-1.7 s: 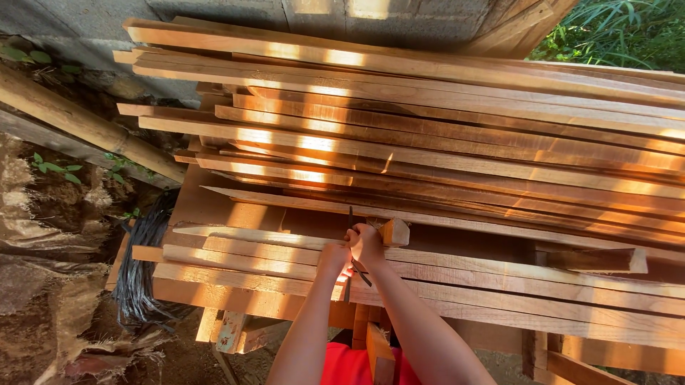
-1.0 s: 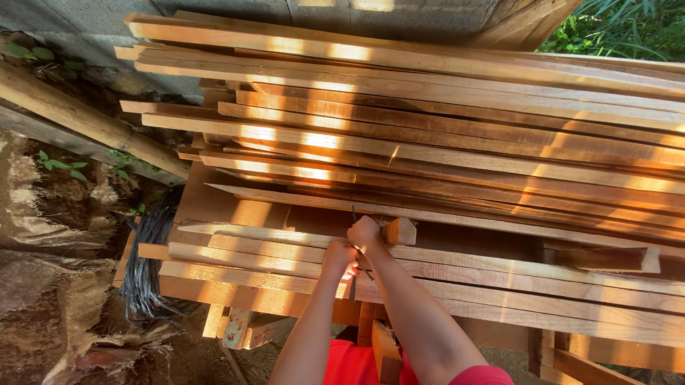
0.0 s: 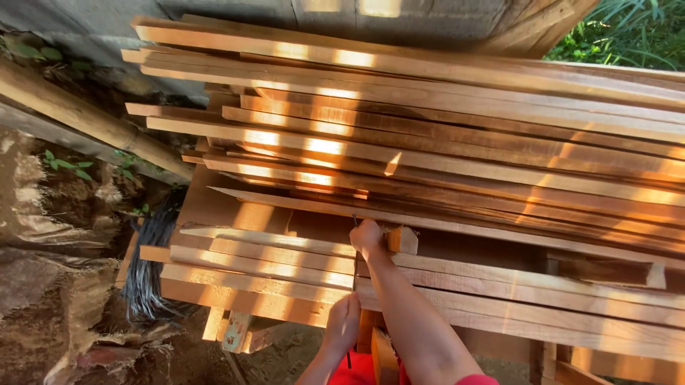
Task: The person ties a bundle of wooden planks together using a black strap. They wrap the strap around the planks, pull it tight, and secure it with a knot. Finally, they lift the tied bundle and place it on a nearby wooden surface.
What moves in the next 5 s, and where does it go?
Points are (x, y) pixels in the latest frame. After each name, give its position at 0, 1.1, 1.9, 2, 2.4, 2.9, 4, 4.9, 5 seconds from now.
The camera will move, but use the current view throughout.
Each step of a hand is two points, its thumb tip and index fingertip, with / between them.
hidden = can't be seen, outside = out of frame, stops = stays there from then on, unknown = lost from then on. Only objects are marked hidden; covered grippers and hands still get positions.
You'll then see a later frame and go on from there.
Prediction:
black strap: (355, 262) (359, 243) (356, 233) (357, 234) (357, 234) (357, 238) (359, 243) stops
left hand: (355, 295)/(357, 312) (346, 207)/(334, 199) (347, 244)/(344, 243) (352, 240)/(347, 239) (355, 237)/(350, 236) (353, 238)/(351, 237) (358, 241)/(357, 239) (356, 225)/(353, 226) (357, 224)/(353, 225)
right hand: (358, 229)/(361, 230) (354, 233)/(352, 240) (352, 228)/(353, 232) (352, 227)/(353, 230) (351, 227)/(353, 227) (357, 239)/(351, 237) (359, 244)/(361, 238) (372, 262)/(372, 262) (373, 263)/(371, 263)

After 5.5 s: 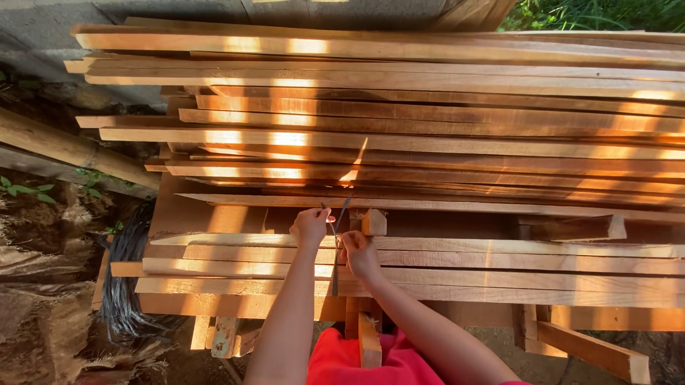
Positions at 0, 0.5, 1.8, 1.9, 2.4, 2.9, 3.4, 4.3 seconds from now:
left hand: (331, 211)/(326, 212) (328, 209)/(325, 212) (340, 234)/(335, 238) (340, 236)/(336, 237) (341, 277)/(318, 251) (343, 271)/(321, 247) (342, 267)/(319, 245) (150, 290)/(153, 286)
right hand: (344, 238)/(340, 241) (342, 246)/(339, 256) (330, 207)/(327, 214) (328, 208)/(326, 212) (348, 277)/(346, 244) (347, 276)/(346, 244) (347, 273)/(343, 240) (165, 279)/(171, 267)

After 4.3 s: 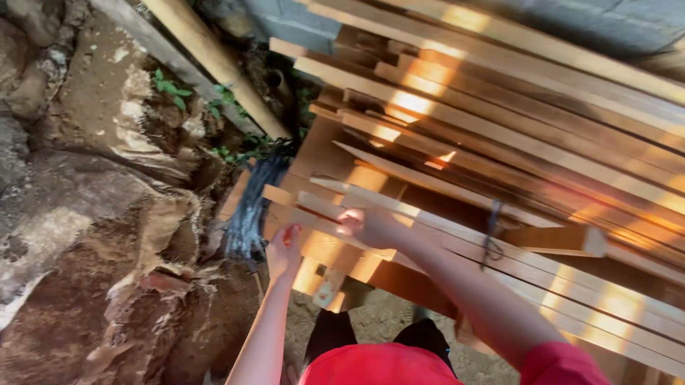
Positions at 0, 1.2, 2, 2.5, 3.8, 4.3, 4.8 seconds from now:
black strap: hidden hidden (454, 237) (524, 283) (642, 329) (626, 327) outside
bundle of wooden planks: (567, 294) (567, 294) (567, 294) (567, 294) (558, 331) (584, 340) (602, 350)
left hand: (299, 233)/(300, 229) (257, 217)/(258, 214) (437, 258)/(430, 253) (466, 292)/(451, 261) (586, 334)/(567, 296) (604, 348)/(583, 307) (570, 271)/(556, 259)
right hand: (343, 234)/(342, 223) (251, 204)/(258, 213) (455, 240)/(444, 242) (522, 288)/(512, 287) (641, 344)/(629, 344) (628, 337)/(622, 337) (597, 384)/(589, 380)

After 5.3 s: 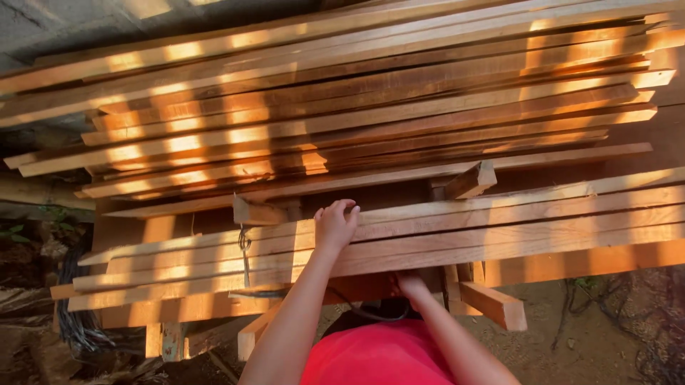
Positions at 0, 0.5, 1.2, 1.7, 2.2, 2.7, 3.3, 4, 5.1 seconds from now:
black strap: (375, 315) (393, 215) (403, 188) (407, 214) (409, 223) (415, 221) (414, 202) (418, 200) (409, 210)
bundle of wooden planks: (369, 241) (388, 249) (388, 249) (388, 249) (381, 248) (391, 251) (392, 243) (394, 242) (385, 248)
left hand: (358, 209)/(355, 205) (399, 212)/(388, 220) (415, 182)/(417, 181) (410, 202)/(413, 196) (401, 217)/(395, 203) (407, 210)/(405, 210) (410, 205)/(407, 201) (416, 206)/(413, 207) (410, 205)/(405, 212)
right hand: (392, 275)/(391, 275) (405, 274)/(399, 273) (404, 289)/(409, 293) (404, 215)/(408, 211) (411, 203)/(408, 212) (416, 215)/(420, 214) (442, 307)/(455, 324) (443, 277)/(439, 293) (397, 159)/(395, 181)

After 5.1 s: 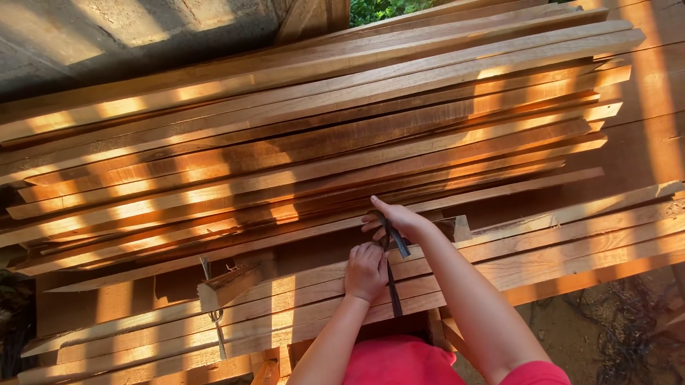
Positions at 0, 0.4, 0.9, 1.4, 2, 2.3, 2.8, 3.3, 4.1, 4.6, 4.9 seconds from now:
black strap: (387, 251) (384, 241) (383, 240) (380, 235) (377, 234) (380, 233) (382, 238) stops
left hand: (388, 250)/(383, 257) (387, 247)/(382, 256) (384, 246)/(384, 254) (385, 240)/(384, 242) (386, 233)/(379, 241) (379, 229)/(379, 248) (378, 242)/(380, 240) (380, 240)/(379, 242) stops
right hand: (370, 198)/(370, 216) (410, 212)/(389, 217) (384, 250)/(386, 242) (384, 246)/(382, 243) (386, 242)/(382, 244) (387, 239)/(384, 247) (382, 245)/(392, 236) (387, 249)/(380, 238) (385, 249)/(389, 249) stops

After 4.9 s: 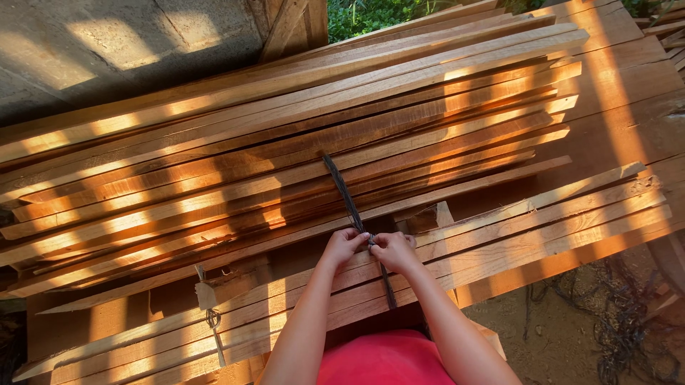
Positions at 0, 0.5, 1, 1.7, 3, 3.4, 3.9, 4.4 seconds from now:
black strap: (370, 242) (367, 246) (369, 235) (368, 251) (367, 252) (367, 243) (368, 256) (369, 247)
right hand: (374, 249)/(372, 247) (371, 248)/(370, 245) (374, 234)/(367, 243) (371, 265)/(373, 265) (371, 263)/(375, 262) (375, 243)/(370, 257) (367, 266)/(371, 277) (378, 246)/(370, 262)

